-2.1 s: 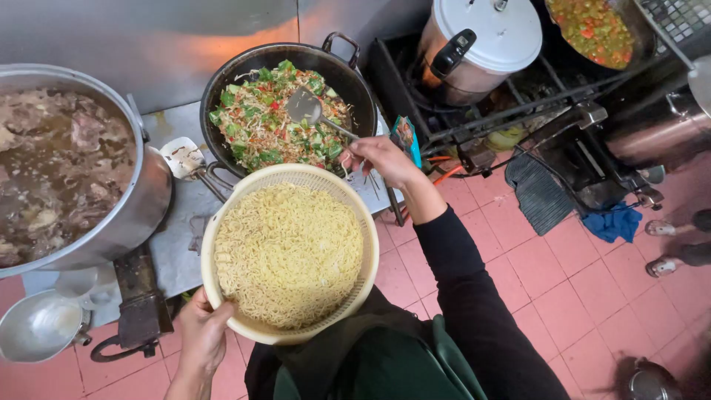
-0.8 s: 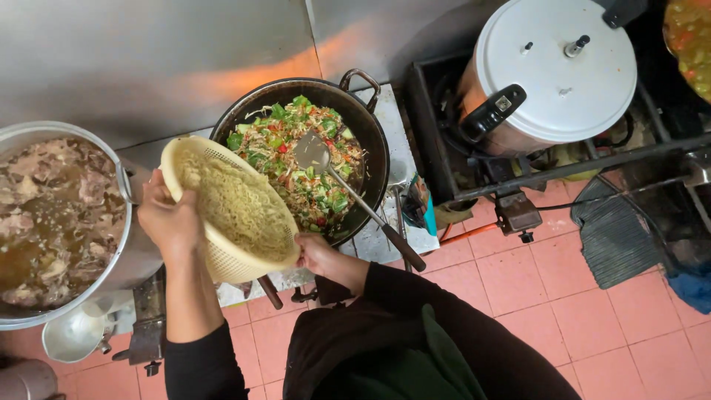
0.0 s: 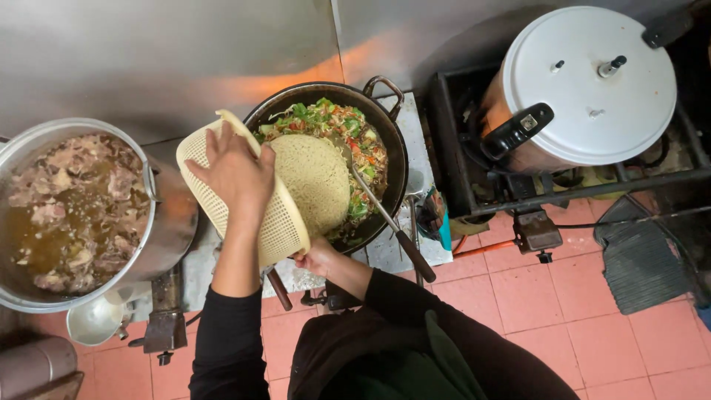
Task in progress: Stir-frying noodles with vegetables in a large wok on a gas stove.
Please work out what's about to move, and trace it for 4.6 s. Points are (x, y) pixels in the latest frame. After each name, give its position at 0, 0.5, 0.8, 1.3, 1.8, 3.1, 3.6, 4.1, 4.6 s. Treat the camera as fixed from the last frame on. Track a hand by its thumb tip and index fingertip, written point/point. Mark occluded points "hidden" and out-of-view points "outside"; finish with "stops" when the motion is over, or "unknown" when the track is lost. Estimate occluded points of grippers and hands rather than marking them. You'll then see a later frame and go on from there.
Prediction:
cream plastic colander: (244, 194) (319, 145) (373, 137) (348, 156) (360, 152) outside outside outside outside
left hand: (264, 147)/(257, 150) (380, 109)/(379, 101) (451, 139)/(451, 130) (408, 204)/(408, 192) (297, 199)/(291, 189) outside unknown
right hand: (298, 241)/(292, 242) (331, 212)/(327, 211) (383, 194)/(369, 195) (422, 167)/(415, 167) (443, 149)/(433, 149) outside outside outside outside

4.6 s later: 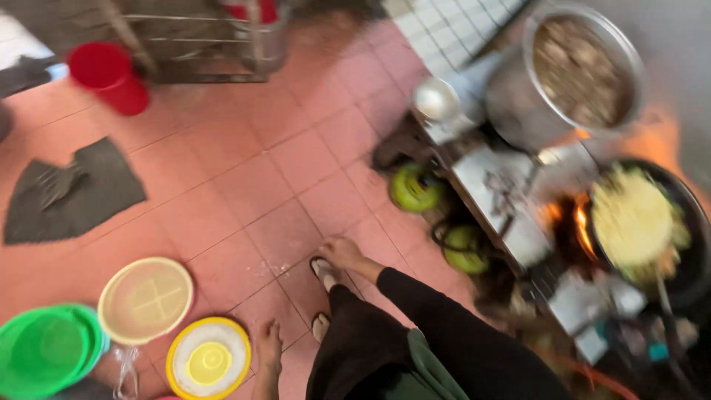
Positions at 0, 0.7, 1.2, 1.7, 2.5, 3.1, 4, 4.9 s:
long metal spatula with dark handle: (663, 294) (663, 294) outside outside (706, 292) outside outside outside
grey cloth with red stripes: (505, 189) (505, 189) (505, 189) (496, 185) (511, 178) (545, 185) (563, 204) (561, 201)
left hand: (278, 323)/(280, 318) (477, 247)/(471, 234) (518, 200)/(519, 180) (521, 182)/(528, 171) (555, 163)/(557, 155) (591, 162)/(576, 155) (613, 181)/(594, 172) (609, 179)/(590, 171)
right hand: (324, 250)/(325, 248) (665, 322)/(693, 311) outside outside outside outside outside (710, 247)/(707, 246)

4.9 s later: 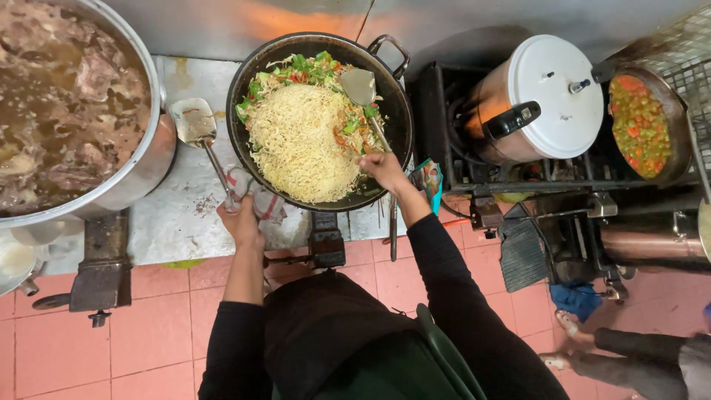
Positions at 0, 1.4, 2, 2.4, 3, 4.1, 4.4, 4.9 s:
long metal spatula with dark handle: (380, 133) (396, 108) (371, 133) (358, 161) (391, 164) (393, 91) (387, 91) (353, 161)
grey cloth with red stripes: (254, 196) (240, 189) (214, 184) (220, 185) (220, 188) (210, 205) (203, 184) (208, 186)
heap of yellow noodles: (302, 142) (302, 142) (302, 142) (303, 84) (324, 93) (271, 124) (250, 106) (296, 80)
left hand: (248, 193)/(229, 198) (241, 182)/(223, 182) (215, 173)/(200, 174) (219, 173)/(205, 173) (220, 173)/(204, 173) (203, 191)/(182, 201) (201, 173)/(179, 186) (208, 177)/(192, 174)
right hand: (360, 164)/(357, 163) (437, 124)/(440, 129) (400, 139)/(406, 140) (365, 170)/(370, 174) (404, 179)/(409, 180) (422, 102)/(415, 86) (404, 90)/(403, 89) (365, 169)/(372, 174)

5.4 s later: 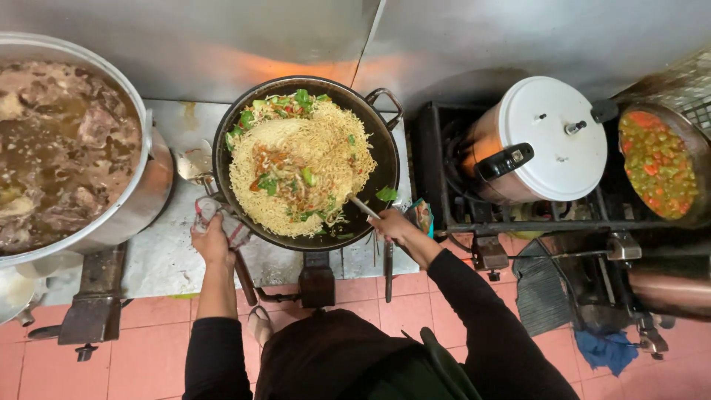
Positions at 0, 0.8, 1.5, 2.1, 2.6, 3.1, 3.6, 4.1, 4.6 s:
long metal spatula with dark handle: (364, 209) (404, 213) (357, 214) (401, 217) (415, 143) (348, 118) (370, 154) (421, 132) (363, 170)
grey cloth with red stripes: (222, 221) (209, 261) (170, 350) (205, 308) (209, 225) (211, 219) (210, 223) (216, 216) (213, 226)
heap of yellow noodles: (298, 170) (294, 210) (226, 286) (266, 214) (272, 181) (295, 182) (269, 173) (277, 172) (283, 171)
left hand: (221, 210)/(205, 211) (207, 251)/(190, 254) (156, 334)/(166, 322) (199, 286)/(198, 291) (209, 219)/(184, 221) (211, 210)/(196, 210) (206, 213)/(192, 214) (211, 210)/(198, 209) (213, 214)/(200, 213)
right hand: (372, 220)/(377, 227) (419, 240)/(430, 238) (382, 229)/(381, 216) (434, 231)/(433, 237) (439, 158)/(444, 160) (368, 121)/(383, 114) (411, 167)/(410, 150) (449, 134)/(448, 128) (370, 172)/(383, 179)

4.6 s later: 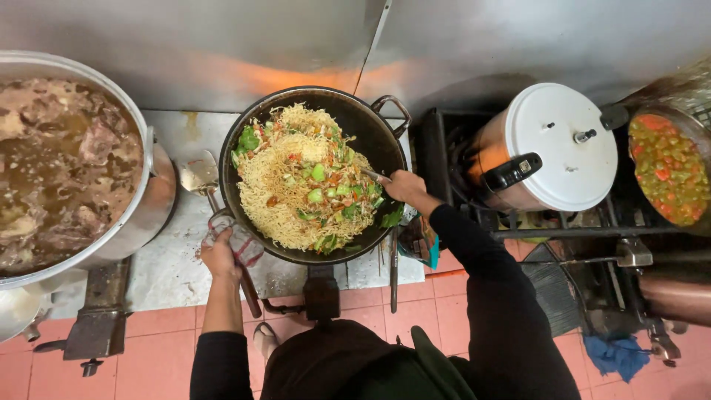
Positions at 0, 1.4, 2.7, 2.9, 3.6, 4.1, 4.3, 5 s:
long metal spatula with dark handle: (375, 177) (402, 165) (383, 227) (387, 236) (403, 250) (423, 287) (417, 300) (368, 296)
grey cloth with red stripes: (231, 239) (238, 236) (225, 266) (218, 306) (222, 368) (222, 374) (225, 368) (225, 375)
heap of yellow noodles: (304, 182) (253, 204) (279, 245) (240, 329) outside outside stops
left hand: (231, 228)/(218, 228) (232, 225)/(216, 226) (220, 256)/(202, 258) (209, 292)/(198, 292) (208, 364)/(210, 347) (211, 368)/(217, 352) (214, 362)/(217, 348) (214, 367)/(222, 354)
right hand: (383, 178)/(395, 185) (429, 152)/(434, 157) (399, 215)/(407, 228) (411, 213)/(427, 215) (443, 215)/(449, 212) (451, 247)/(458, 252) (450, 250)/(458, 254) (395, 283)/(399, 261)

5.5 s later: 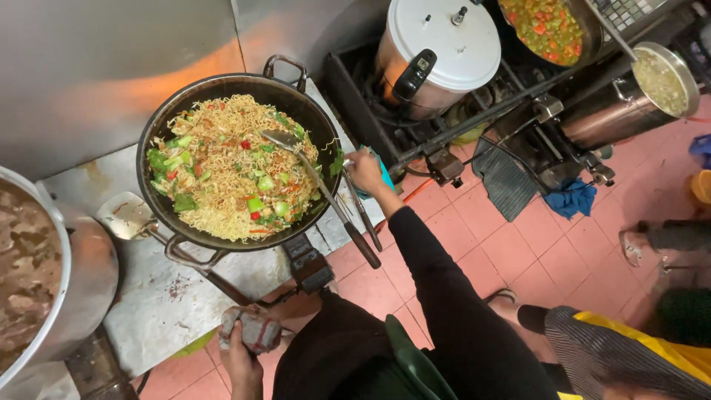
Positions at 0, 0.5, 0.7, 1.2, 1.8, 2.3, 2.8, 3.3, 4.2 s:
long metal spatula with dark handle: (324, 191) (324, 191) (324, 191) (324, 191) (324, 191) (324, 191) (370, 169) (374, 98) (318, 119)
grey cloth with red stripes: (250, 330) (254, 325) (257, 325) (260, 326) (266, 324) (274, 291) (279, 275) (218, 196) (209, 181)
heap of yellow noodles: (233, 168) (233, 168) (233, 168) (233, 168) (233, 168) (233, 168) (233, 168) (191, 62) (231, 73)
left hand: (236, 327)/(233, 319) (238, 325)/(238, 317) (241, 322)/(242, 315) (246, 319)/(245, 312) (253, 317)/(253, 310) (266, 285)/(267, 275) (267, 267)/(269, 260) (210, 189)/(204, 197) (205, 172)/(197, 174)
right hand: (352, 169)/(345, 160) (343, 153)/(343, 154) (335, 154)/(328, 144) (335, 153)/(335, 149) (347, 162)/(352, 164) (373, 168)/(372, 171) (374, 203)/(388, 187) (434, 117)/(434, 112) (332, 136)/(340, 151)

